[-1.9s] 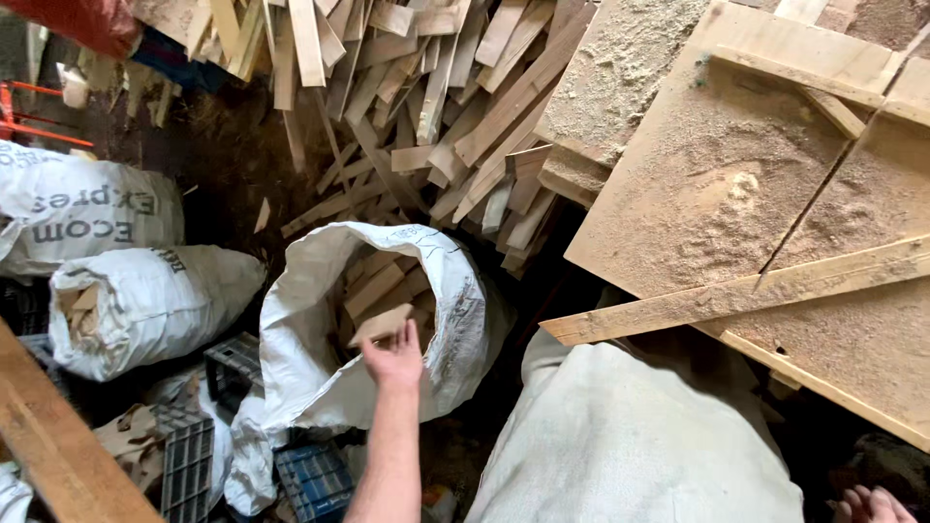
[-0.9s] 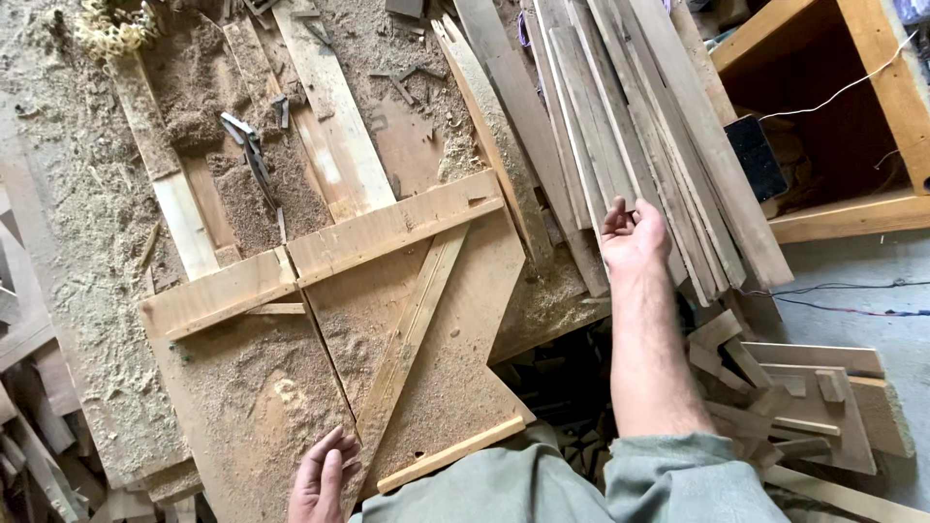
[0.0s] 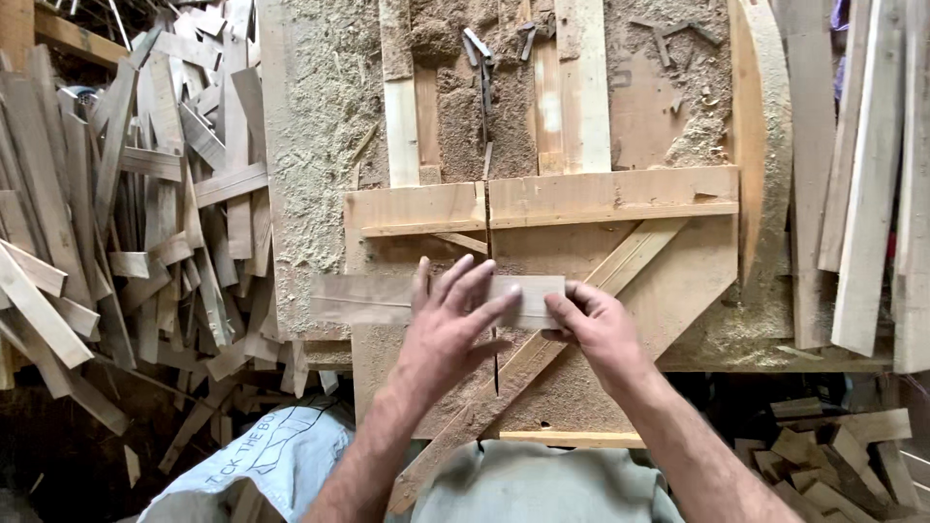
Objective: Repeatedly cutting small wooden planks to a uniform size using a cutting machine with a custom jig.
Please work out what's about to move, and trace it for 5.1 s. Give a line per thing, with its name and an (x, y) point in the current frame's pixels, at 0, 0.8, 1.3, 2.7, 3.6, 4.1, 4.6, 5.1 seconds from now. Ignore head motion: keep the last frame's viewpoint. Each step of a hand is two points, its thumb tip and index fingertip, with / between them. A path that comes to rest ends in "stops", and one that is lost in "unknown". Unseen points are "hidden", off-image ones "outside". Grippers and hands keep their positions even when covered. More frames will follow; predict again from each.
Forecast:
wooden crosscut sled jig: (530, 298) (530, 298) (529, 267) (517, 287) (522, 209) (519, 265) (521, 289) (521, 289)
short grey-brown plank: (436, 301) (382, 205) (385, 180) (496, 192) (484, 108) (447, 167) (503, 254) outside
short grooved wooden piece: hidden hidden hidden hidden hidden (532, 157) (498, 346) (498, 346)
left hand: (507, 343)/(518, 290) (443, 244)/(445, 193) (437, 221)/(444, 170) (566, 217)/(569, 183) (424, 163)/(435, 117) (432, 209)/(438, 168) (480, 253)/(484, 238) (595, 365)/(604, 349)
right hand: (547, 295)/(543, 286) (490, 234)/(481, 203) (557, 201)/(558, 186) (609, 234)/(617, 198) (557, 121)/(535, 85) (553, 158)/(552, 131) (534, 295)/(586, 243) outside

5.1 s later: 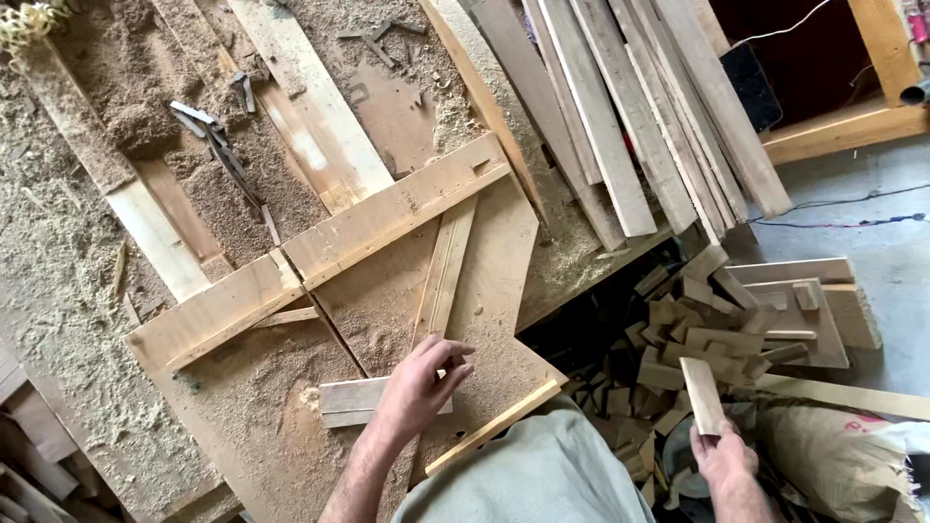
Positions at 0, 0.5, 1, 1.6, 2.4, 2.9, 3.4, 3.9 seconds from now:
wooden crosscut sled jig: (366, 337) (366, 337) (366, 337) (366, 337) (366, 337) (366, 337) (348, 289) (330, 257)
long pale grooved plank: (596, 109) (599, 97) (502, 134) (33, 484) (63, 387) (47, 393) (15, 339) outside
left hand: (467, 371)/(469, 350) (464, 374)/(462, 355) (454, 356)/(455, 337) outside/(37, 450) (94, 410)/(82, 426) (269, 325)/(250, 280) (239, 286)/(223, 238) (216, 245)/(199, 196)
right hand: (719, 422)/(718, 419) (662, 217)/(657, 230) (540, 322)/(522, 284) (367, 363)/(348, 317) (302, 266)/(299, 250) (332, 260)/(329, 247) (355, 207)/(347, 195) (330, 168)/(329, 159)

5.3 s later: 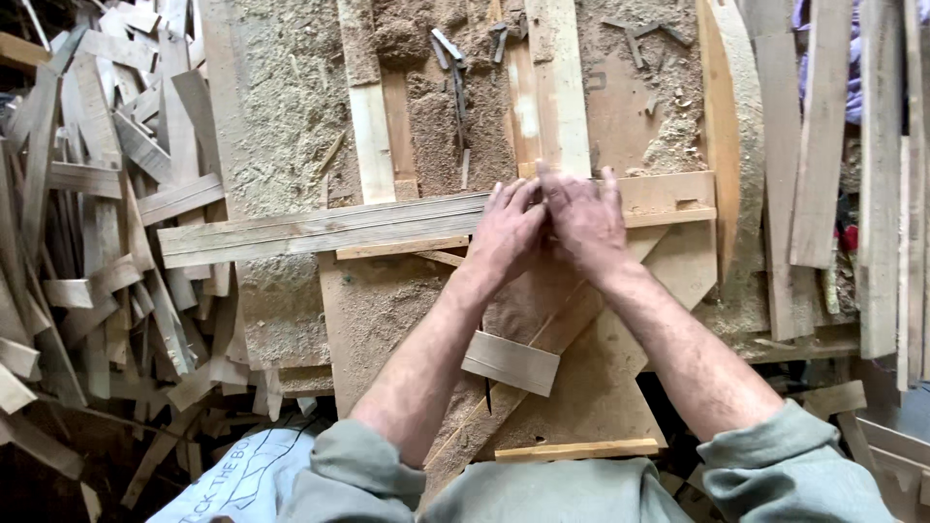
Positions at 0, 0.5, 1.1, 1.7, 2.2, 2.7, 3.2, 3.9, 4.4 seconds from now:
wooden crosscut sled jig: (516, 312) (518, 262) (515, 262) (519, 309) (519, 309) (517, 248) (515, 222) (516, 308) (516, 308)
long pale grooved plank: (371, 225) (369, 173) (362, 172) (390, 221) (443, 210) (436, 156) (430, 121) (500, 203) (493, 207)
left hand: (542, 226)/(546, 212) (405, 214)/(411, 164) (401, 209)/(413, 163) (493, 241)/(493, 205) (537, 227)/(534, 209) (407, 207)/(416, 155) (403, 169)/(413, 122) (539, 229)/(540, 204) (460, 266)/(445, 213)
right hand: (559, 248)/(540, 173) (533, 181)/(522, 139) (531, 169)/(526, 129) (554, 346)/(557, 324) (546, 232)/(535, 185) (553, 159)/(529, 126) (533, 126)/(525, 91) (577, 323)/(577, 308) (547, 234)/(536, 189)

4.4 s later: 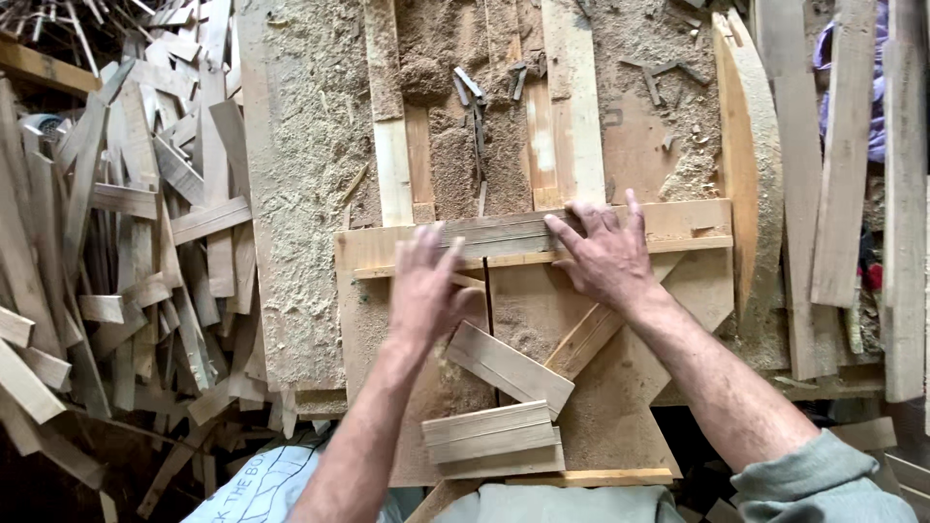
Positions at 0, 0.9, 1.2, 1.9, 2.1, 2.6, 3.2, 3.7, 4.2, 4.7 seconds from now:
wooden crosscut sled jig: (530, 334) (531, 295) (535, 330) stops
short grooved wooden piece: (509, 369) (509, 369) (509, 369) (509, 369) (509, 369) (523, 356) (502, 387) (461, 387) outside hidden
long pale grooved plank: (509, 234) (473, 200) (456, 225) (578, 339) hidden hidden hidden hidden hidden hidden
short grooved wooden piece: (503, 461) (503, 461) (503, 461) (503, 461) (503, 461) (482, 444) (481, 442) (474, 414) outside hidden
short grooved wooden piece: (487, 431) (487, 431) (487, 431) (487, 431) (487, 431) (487, 431) (460, 408) (469, 413) outside hidden
short grooved wooden piece: hidden hidden (537, 282) (528, 406) (528, 406) (528, 406) (472, 418) (465, 399) outside hidden
left hand: (473, 291)/(461, 239) (442, 242)/(441, 207) (453, 194)/(443, 204) (500, 424)/(494, 452) (473, 456)/(481, 467) (465, 437)/(466, 442) (483, 403)/(431, 387) (492, 413)/(455, 373) outside outside/(314, 520)
right hand: (561, 262)/(551, 218) (561, 203)/(557, 172) (564, 291)/(568, 280) (583, 327)/(593, 333) (611, 289)/(592, 272) (535, 365)/(546, 357) (529, 389)/(517, 358) (483, 430)/(473, 374) outside/(399, 513) (541, 514)/(537, 470)

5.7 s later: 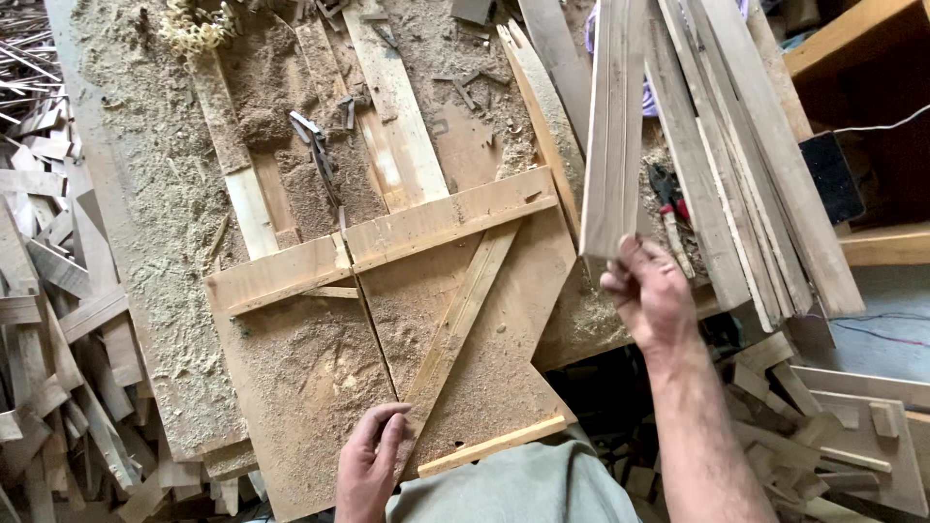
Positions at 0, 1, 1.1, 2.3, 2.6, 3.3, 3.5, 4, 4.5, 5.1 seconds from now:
wooden crosscut sled jig: (407, 334) (407, 334) (407, 334) (406, 299) (393, 252) (405, 330) (403, 328) (403, 328) (396, 294) (396, 277)
brown plank with pointed end: (615, 123) (216, 288) (213, 286) (225, 266) (205, 219) (217, 294) (258, 283) (333, 260) (328, 229) (319, 206)
thin wood sliver: hidden hidden hidden hidden (332, 169) (340, 202) hidden hidden hidden hidden
left hand: (400, 421)/(411, 409) (208, 305)/(209, 309) (200, 301)/(202, 305) (309, 267)/(301, 227) (297, 228)/(293, 179) (319, 296)/(313, 260) (363, 279)/(355, 243) (427, 246)/(425, 233) (288, 277)/(281, 233) (280, 250)/(279, 210)
right hand: (629, 242)/(617, 245) (364, 252)/(368, 237) (364, 245)/(367, 231) (423, 230)/(419, 218) (411, 181)/(406, 168) (334, 230)/(336, 211) (416, 40)/(414, 34) (432, 260)/(402, 190) (413, 223)/(381, 186) (393, 186)/(379, 147)

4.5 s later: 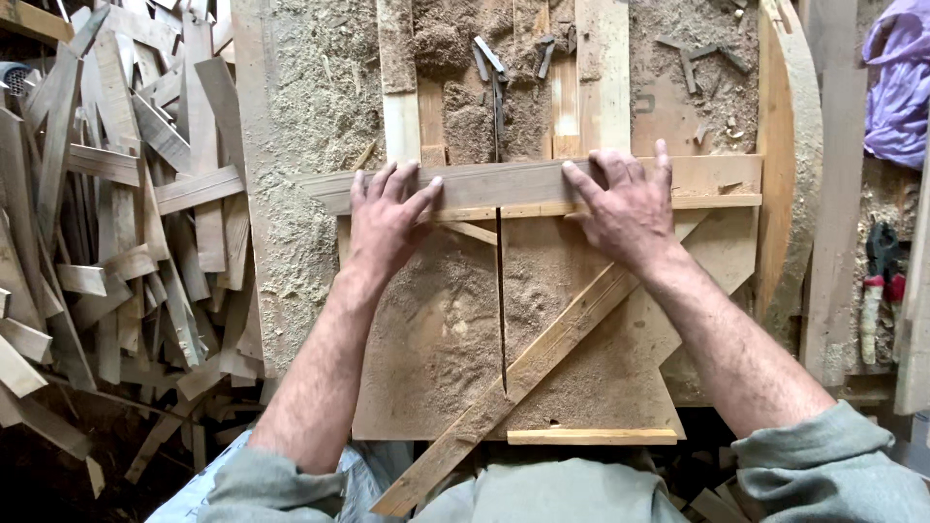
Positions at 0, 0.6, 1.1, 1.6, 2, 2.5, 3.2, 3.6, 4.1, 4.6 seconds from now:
wooden crosscut sled jig: (545, 288) (546, 268) (542, 340) (542, 340) (542, 340) (546, 256) (551, 345) stops
brown plank with pointed end: (472, 185) (467, 156) (445, 230) (535, 231) (536, 234) (519, 145) (459, 219) (533, 317) hidden hidden
short brown wooden piece: hidden hidden hidden hidden hidden hidden (570, 285) (515, 432) stops
plank with a dark knot: (833, 232) (833, 232) (833, 232) (833, 232) (833, 232) (833, 232) (833, 232) (833, 232) (825, 221) (854, 263)
left hand: (430, 233)/(442, 185) (427, 199)/(442, 156) (470, 246)/(489, 230) (571, 251)/(583, 234) (527, 273)/(526, 234) (446, 190)/(450, 162) (472, 228)/(462, 197) (533, 314)/(535, 290) (525, 379)/(525, 367) (574, 387)/(577, 372)
right hand: (580, 212)/(567, 163) (576, 164)/(578, 113) (560, 371)/(558, 356) (622, 353)/(621, 337) (566, 259)/(569, 211) (587, 159)/(570, 124) (580, 295)/(582, 281) (560, 322)/(559, 305) (793, 315)/(841, 275) (870, 336)/(844, 292)

